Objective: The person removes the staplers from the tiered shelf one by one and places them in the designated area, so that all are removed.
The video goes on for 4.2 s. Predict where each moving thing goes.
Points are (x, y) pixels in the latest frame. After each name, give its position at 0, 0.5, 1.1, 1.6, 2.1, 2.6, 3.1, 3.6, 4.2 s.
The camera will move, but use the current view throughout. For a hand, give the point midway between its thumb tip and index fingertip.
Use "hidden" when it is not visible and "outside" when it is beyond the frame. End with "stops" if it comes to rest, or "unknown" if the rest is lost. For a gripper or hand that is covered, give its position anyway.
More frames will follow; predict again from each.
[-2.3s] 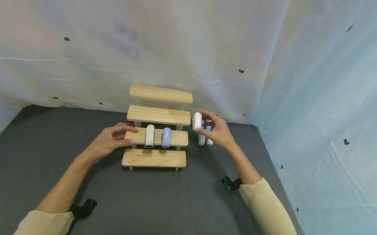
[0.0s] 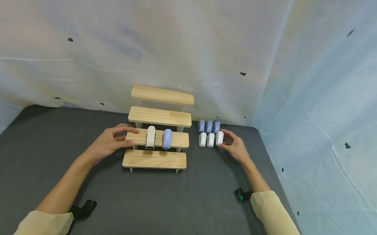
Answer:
right hand: (217, 138) (216, 140) (216, 141) (218, 139) (219, 135) (213, 135) (204, 134) (196, 135) (184, 137)

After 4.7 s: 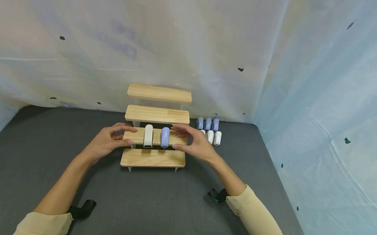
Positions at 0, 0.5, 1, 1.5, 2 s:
small lavender stapler: (165, 137) (165, 137) (165, 136) (169, 137) (173, 136)
right hand: (170, 136) (163, 137) (161, 136) (165, 137) (169, 137)

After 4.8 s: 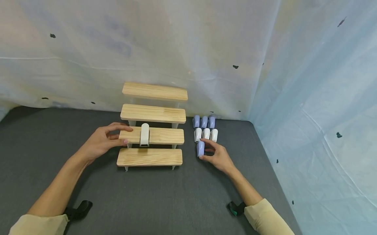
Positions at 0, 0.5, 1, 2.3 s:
right hand: (197, 149) (199, 150) (199, 151) (190, 139)

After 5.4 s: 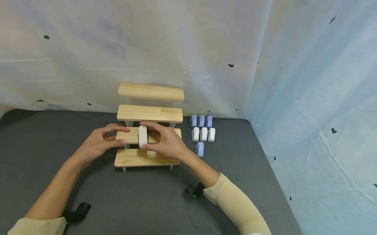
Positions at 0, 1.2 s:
cream white stapler: (143, 136) (169, 136)
right hand: (137, 135) (166, 135)

